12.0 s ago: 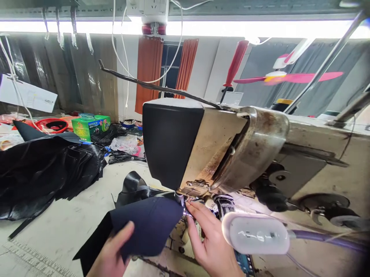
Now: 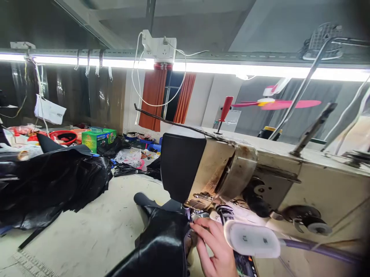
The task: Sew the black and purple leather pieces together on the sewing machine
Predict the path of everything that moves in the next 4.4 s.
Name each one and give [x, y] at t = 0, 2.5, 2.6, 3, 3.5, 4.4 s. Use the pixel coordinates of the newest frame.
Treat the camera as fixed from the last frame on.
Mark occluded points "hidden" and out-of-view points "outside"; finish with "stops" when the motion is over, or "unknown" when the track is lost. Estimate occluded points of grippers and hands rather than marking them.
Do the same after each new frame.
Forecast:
black and purple leather shoe upper: [163, 240] [165, 232] [164, 231] [163, 225] [160, 221] [159, 210]

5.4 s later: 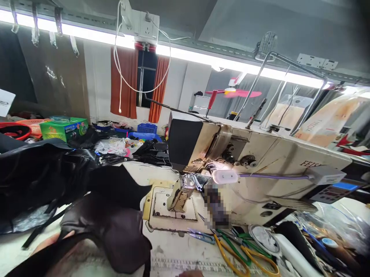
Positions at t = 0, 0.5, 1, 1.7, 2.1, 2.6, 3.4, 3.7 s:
black and purple leather shoe upper: hidden [113, 234] [116, 240] [104, 245] [102, 244] [103, 245] [103, 242] [104, 241]

